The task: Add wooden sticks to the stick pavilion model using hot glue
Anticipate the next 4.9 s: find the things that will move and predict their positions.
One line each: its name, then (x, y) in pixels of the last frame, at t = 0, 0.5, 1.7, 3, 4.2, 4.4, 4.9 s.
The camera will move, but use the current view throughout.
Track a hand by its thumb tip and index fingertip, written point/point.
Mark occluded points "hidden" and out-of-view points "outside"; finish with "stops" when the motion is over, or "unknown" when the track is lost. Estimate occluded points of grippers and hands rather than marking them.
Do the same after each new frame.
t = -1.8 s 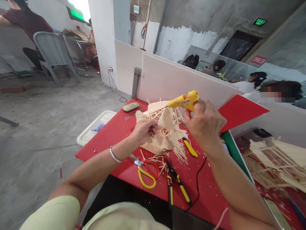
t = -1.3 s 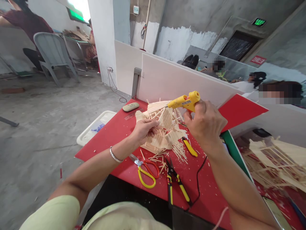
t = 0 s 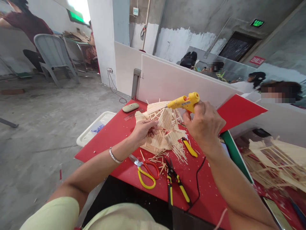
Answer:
yellow hot glue gun: (187, 102) (188, 102) (185, 102) (184, 105) (203, 185) stops
left hand: (160, 122)/(157, 126) (160, 122)/(157, 126) (160, 121)/(158, 126) (156, 123)/(156, 124) (176, 165)/(173, 165) (174, 163)/(170, 163) (172, 165)/(169, 166)
right hand: (190, 111)/(195, 104) (191, 111)/(195, 104) (190, 111)/(193, 102) (188, 114)/(194, 106) (183, 160)/(184, 160) (177, 158)/(179, 156) (182, 161)/(183, 161)

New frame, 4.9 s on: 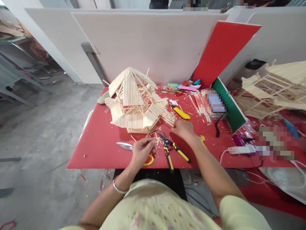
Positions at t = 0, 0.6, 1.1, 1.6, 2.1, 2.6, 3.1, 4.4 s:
wooden stick: hidden (141, 140) (124, 110) (115, 110) (118, 107) (119, 108) (117, 117) (114, 98)
left hand: (156, 140)/(156, 141) (133, 138)/(135, 140) (116, 120)/(120, 122) (101, 110)/(104, 107) (104, 110)/(107, 107) (105, 109)/(109, 110) (110, 109)/(115, 112) (113, 103)/(117, 108)
right hand: (172, 129)/(175, 128) (151, 142)/(150, 142) (127, 117)/(131, 100) (128, 111)/(128, 108) (131, 109)/(130, 105) (132, 108)/(133, 109) (121, 117)/(121, 116) (118, 98)/(115, 85)

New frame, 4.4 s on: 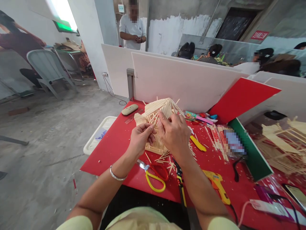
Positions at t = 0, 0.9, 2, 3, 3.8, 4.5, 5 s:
wooden stick: (156, 121) (156, 121) (154, 156) (174, 167) (185, 174) (185, 176) (166, 176)
black and yellow pruning shears: (180, 178) (180, 178) (180, 178) (204, 199) (205, 200) (203, 201) (204, 197)
left hand: (157, 125)/(154, 128) (157, 125)/(156, 128) (151, 164)/(152, 167) (173, 177)/(173, 179) (177, 180)/(179, 187) (179, 182)/(177, 192) (169, 173)/(166, 178)
right hand: (161, 122)/(159, 111) (161, 122)/(159, 111) (158, 182)/(157, 171) (199, 213)/(195, 186) (192, 214)/(189, 185) (192, 216)/(188, 187) (200, 205)/(198, 184)

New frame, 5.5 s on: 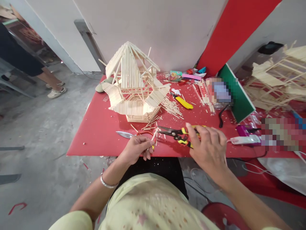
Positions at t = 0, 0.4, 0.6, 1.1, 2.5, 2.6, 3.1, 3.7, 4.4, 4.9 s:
wooden stick: (154, 135) (157, 133) (154, 139) (154, 139) (159, 133) (158, 132) (159, 133) (141, 129) (102, 133) (106, 132)
black and yellow pruning shears: (180, 135) (176, 149) (173, 149) (169, 147) (171, 148) (172, 150) (173, 156) (168, 133) (170, 135) (170, 135)
scissors with red and yellow handles: (132, 137) (132, 137) (132, 137) (132, 137) (132, 137) (132, 137) (132, 137) (132, 137) (128, 141) (118, 142)
left hand: (156, 141)/(154, 146) (156, 141)/(158, 137) (155, 143)/(159, 142) (154, 142)/(158, 141) (158, 136)/(157, 144) (157, 135)/(157, 143) (156, 135)/(157, 142) (140, 133)/(141, 133) (103, 134)/(107, 133) (110, 134)/(114, 136)
right hand: (192, 141)/(188, 126) (184, 163)/(179, 141) (181, 162)/(176, 139) (174, 159)/(171, 139) (177, 162)/(171, 141) (178, 164)/(170, 143) (180, 180)/(168, 163) (170, 140)/(176, 129) (136, 144)/(135, 132) (125, 146)/(125, 132)

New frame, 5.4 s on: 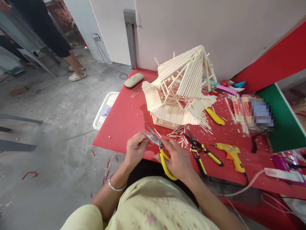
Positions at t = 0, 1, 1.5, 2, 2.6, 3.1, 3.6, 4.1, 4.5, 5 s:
wooden stick: (144, 134) (150, 136) (152, 135) (152, 135) (153, 135) (158, 141) (158, 138) (156, 137) (159, 141) (160, 145)
scissors with red and yellow handles: (162, 150) (172, 154) (173, 153) (174, 153) (174, 155) (176, 155) (182, 156) (182, 155) (179, 154) (173, 153)
left hand: (149, 138)/(152, 142) (154, 139)/(157, 144) (157, 137)/(157, 137) (149, 130)/(147, 131) (150, 133)/(148, 132) (158, 138)/(159, 135) (156, 133)/(156, 132) (155, 133)/(155, 132) (160, 138)/(161, 136) (162, 142)/(161, 140)
right hand: (158, 155)/(160, 138) (165, 156)/(165, 144) (166, 155)/(167, 141) (166, 156)/(167, 143) (166, 157)/(167, 144) (168, 157)/(169, 144) (171, 158)/(172, 146) (171, 157)/(171, 145) (169, 156)/(171, 143) (168, 155)/(169, 141)

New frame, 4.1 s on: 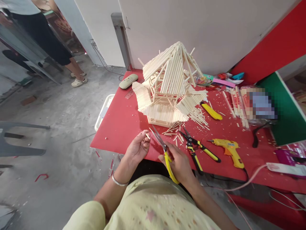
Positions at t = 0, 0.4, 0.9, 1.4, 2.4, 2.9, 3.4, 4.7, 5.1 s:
wooden stick: (148, 136) (149, 140) (151, 144) (154, 148) (150, 156) (151, 155) (151, 153) (147, 143) (147, 143)
scissors with red and yellow handles: (166, 152) (164, 151) (161, 150) (163, 155) (161, 160) (162, 160) (162, 157) (164, 157) (164, 158)
left hand: (146, 132)/(147, 131) (150, 136)/(152, 134) (152, 140)/(152, 139) (154, 144)/(153, 142) (151, 151)/(151, 148) (151, 152)/(152, 152) (153, 149)/(153, 149) (151, 149)/(153, 149) (150, 148)/(154, 148)
right hand: (162, 155)/(164, 143) (161, 154)/(163, 141) (160, 153)/(161, 140) (164, 156)/(162, 144) (164, 164)/(161, 150) (164, 163)/(161, 152) (165, 162)/(163, 148) (169, 160)/(164, 147) (168, 160)/(164, 148)

